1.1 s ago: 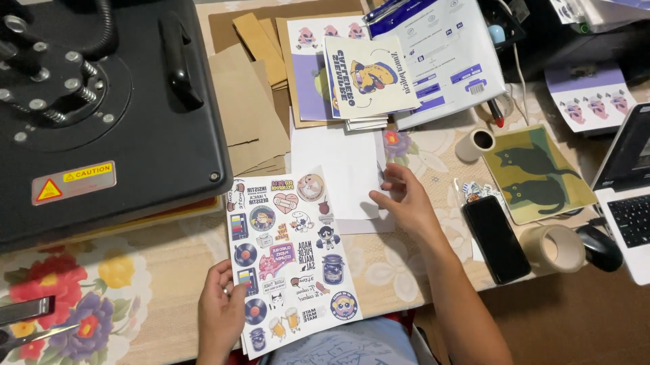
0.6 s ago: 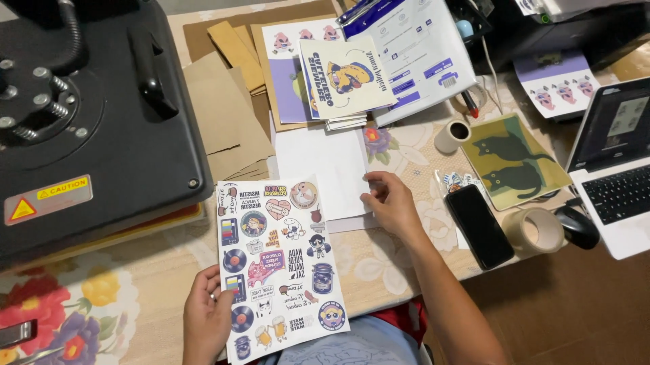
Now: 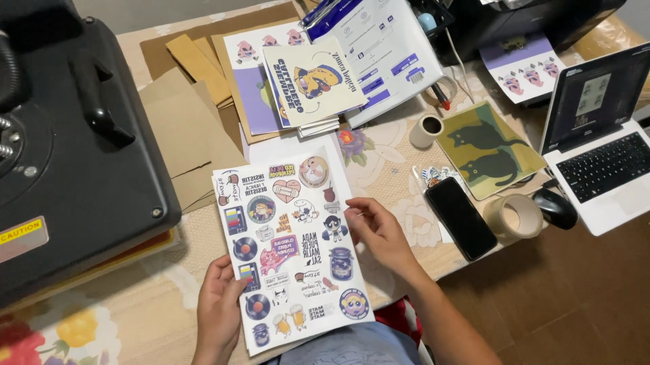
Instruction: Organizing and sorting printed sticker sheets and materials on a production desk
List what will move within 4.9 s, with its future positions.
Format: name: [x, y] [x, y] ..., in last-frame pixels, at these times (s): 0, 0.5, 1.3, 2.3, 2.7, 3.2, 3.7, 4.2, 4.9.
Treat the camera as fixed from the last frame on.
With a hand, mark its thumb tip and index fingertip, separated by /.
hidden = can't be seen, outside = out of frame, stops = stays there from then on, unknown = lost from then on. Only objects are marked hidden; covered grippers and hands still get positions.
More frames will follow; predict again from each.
printed sticker sheet: [295, 253] [314, 236] [323, 233] [335, 234] [374, 211] [375, 292] [340, 251] stops
printed sticker sheet: hidden hidden hidden [281, 238] [293, 224] [313, 260] [359, 300] stops
blue and white Art-Jet paper pack: [381, 56] [381, 56] [381, 56] [381, 56] [381, 56] [381, 56] [381, 56] [378, 45] [291, 80]
left hand: [245, 278]/[240, 262] [269, 256]/[265, 244] [280, 258]/[270, 245] [285, 246]/[294, 237] [264, 230]/[273, 229] [331, 220]/[316, 228] [306, 171]/[305, 186] [314, 133]/[303, 127] [236, 100]/[240, 99]
right hand: [351, 215]/[347, 204] [354, 222]/[360, 206] [363, 219]/[369, 200] [370, 219]/[377, 200] [428, 218]/[428, 205] [385, 249]/[375, 248] [334, 188]/[328, 174] [373, 99]/[395, 83] [288, 143]/[285, 135]

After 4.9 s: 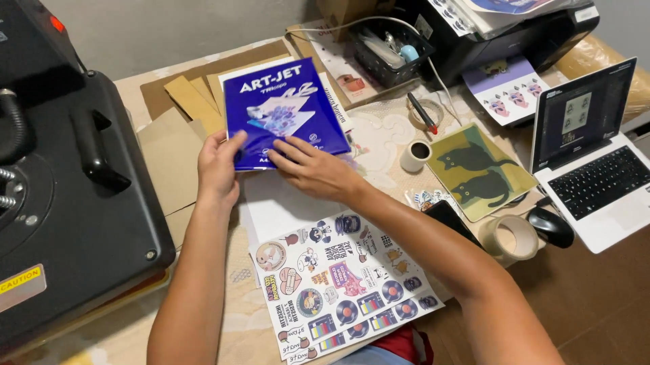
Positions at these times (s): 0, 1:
blue and white Art-Jet paper pack: [282, 112] [259, 113]
left hand: [232, 131]/[236, 130] [325, 173]/[304, 130]
right hand: [283, 170]/[280, 162] [348, 111]/[340, 96]

